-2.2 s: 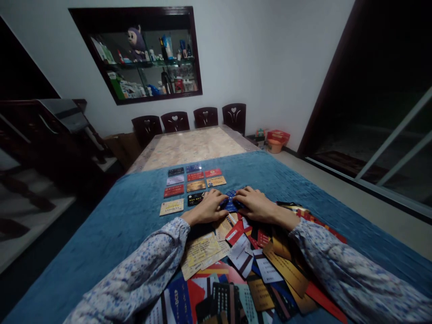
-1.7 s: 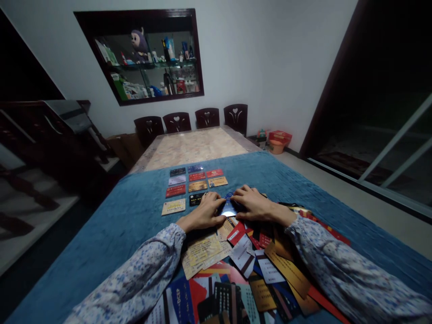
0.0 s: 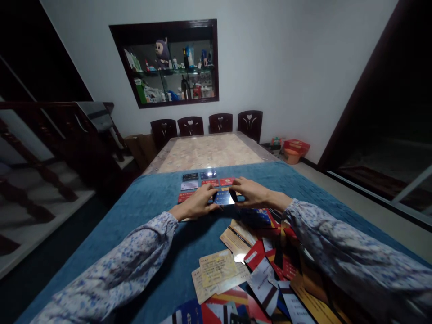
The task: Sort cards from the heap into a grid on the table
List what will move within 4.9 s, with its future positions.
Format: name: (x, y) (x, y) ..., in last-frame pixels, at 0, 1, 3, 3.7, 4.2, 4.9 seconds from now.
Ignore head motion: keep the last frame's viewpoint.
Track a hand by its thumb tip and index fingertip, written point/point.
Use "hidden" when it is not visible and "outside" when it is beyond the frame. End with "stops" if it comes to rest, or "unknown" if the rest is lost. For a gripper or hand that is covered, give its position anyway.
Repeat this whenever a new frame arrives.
blue card stack: (224, 196) (207, 171) (208, 172) stops
tan-orange card stack: (236, 240) (236, 240) (236, 240) (236, 240) (236, 240) (224, 239)
left hand: (218, 207)/(222, 196) (204, 179)/(204, 174) unknown
right hand: (236, 204)/(232, 196) (216, 177)/(214, 174) (218, 177)/(212, 174) (224, 178)/(218, 174) (232, 201)/(229, 204) (230, 237)/(230, 235)

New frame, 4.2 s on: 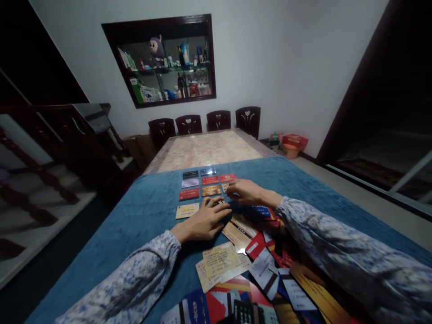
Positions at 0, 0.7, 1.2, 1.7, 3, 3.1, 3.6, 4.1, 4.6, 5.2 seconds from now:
tan-orange card stack: (237, 234) (225, 234) (219, 233) (216, 227) (218, 221) (218, 222) (214, 223) (214, 227) (214, 223) (215, 223)
left hand: (223, 225)/(235, 214) (217, 239)/(228, 229) (211, 241)/(216, 235) (206, 231)/(216, 229) (211, 229)/(216, 231) (210, 229)/(215, 227) (210, 225)/(213, 222) (205, 227)/(212, 224) (205, 233)/(212, 218) (206, 231)/(211, 216)
right hand: (233, 197)/(229, 199) (232, 230)/(231, 229) (232, 241)/(228, 234) (227, 229)/(227, 232) (228, 220)/(224, 220) (227, 220)/(222, 219) (224, 225)/(218, 223) (227, 224)/(216, 219) (228, 227)/(216, 216) (227, 224)/(216, 214)

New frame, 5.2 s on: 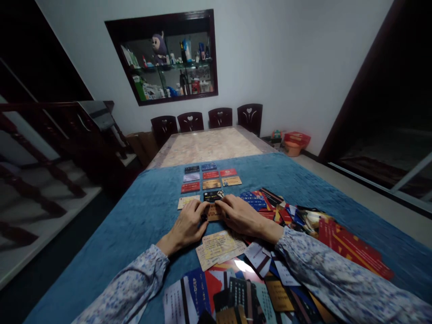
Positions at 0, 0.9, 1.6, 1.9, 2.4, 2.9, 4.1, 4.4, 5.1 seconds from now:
tan-orange card stack: (213, 212) (228, 183) (230, 179) stops
left hand: (205, 220)/(210, 206) (221, 191)/(224, 180) (225, 186)/(223, 183) (226, 186)/(224, 183) (226, 186)/(224, 184) (224, 186)/(225, 184) (271, 199)/(272, 196) (269, 195)/(270, 196) (262, 202)/(257, 194)
right hand: (225, 214)/(215, 205) (240, 186)/(235, 183) (239, 181)/(237, 181) (239, 182)/(238, 182) (241, 183)/(239, 184) (239, 181)/(238, 183) (285, 203)/(282, 200) (279, 201)/(272, 197) (261, 201)/(266, 193)

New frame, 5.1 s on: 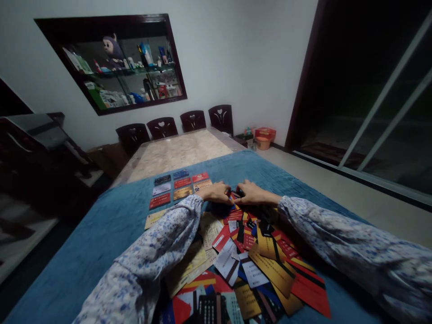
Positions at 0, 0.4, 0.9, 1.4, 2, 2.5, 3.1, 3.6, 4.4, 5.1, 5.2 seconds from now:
red card stack: hidden hidden hidden hidden hidden hidden hidden (235, 221) (233, 217) (233, 217) (219, 222)
heap of mixed cards: (238, 263) (238, 263) (230, 273) (219, 291) (248, 267) (253, 269) (244, 272) (228, 279) (229, 276) stops
left hand: (233, 205)/(229, 196) (229, 217)/(225, 202) (201, 240)/(203, 213) (163, 266)/(170, 242) (263, 231)/(253, 213) (261, 226)/(254, 219) (237, 229)/(230, 222) (182, 247)/(180, 243) (213, 241)/(217, 219) (205, 254)/(210, 243) (206, 245)/(210, 234)
right hand: (233, 203)/(237, 193) (230, 208)/(233, 198) (206, 232)/(201, 214) (180, 259)/(177, 242) (288, 222)/(267, 200) (276, 217)/(265, 206) (243, 213)/(237, 208) (226, 216)/(222, 209) (269, 291)/(242, 241) (250, 257)/(230, 237) (247, 258)/(229, 239)

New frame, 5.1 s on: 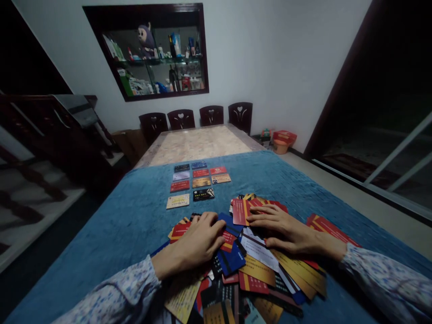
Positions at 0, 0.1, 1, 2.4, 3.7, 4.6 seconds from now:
red card stack: (240, 212) (239, 212) (240, 214) (221, 205) (218, 201) (209, 187)
left hand: (222, 237)/(227, 229) (224, 229)/(228, 221) (243, 224)/(239, 217) (209, 214)/(217, 216) (204, 206)/(213, 206) (196, 195)/(204, 178)
right hand: (266, 247)/(247, 227) (264, 247)/(246, 228) (241, 207)/(231, 205) (231, 205)/(227, 207) (229, 203)/(222, 196) (219, 191)/(211, 180)

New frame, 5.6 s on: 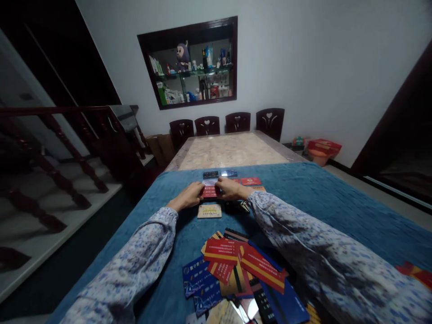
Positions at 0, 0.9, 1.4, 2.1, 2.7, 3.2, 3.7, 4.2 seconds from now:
left hand: (200, 198)/(205, 192) (202, 200)/(205, 196) (202, 201)/(206, 195) (201, 199)/(208, 187) (236, 231)/(251, 215) (260, 262)/(273, 253) (254, 261)/(267, 253) (258, 256)/(262, 248)
right hand: (219, 196)/(218, 192) (220, 198)/(217, 195) (220, 198)/(215, 194) (221, 193)/(218, 187) (269, 216)/(256, 210) (287, 240)/(265, 237) (277, 247)/(265, 242) (267, 270)/(270, 255)

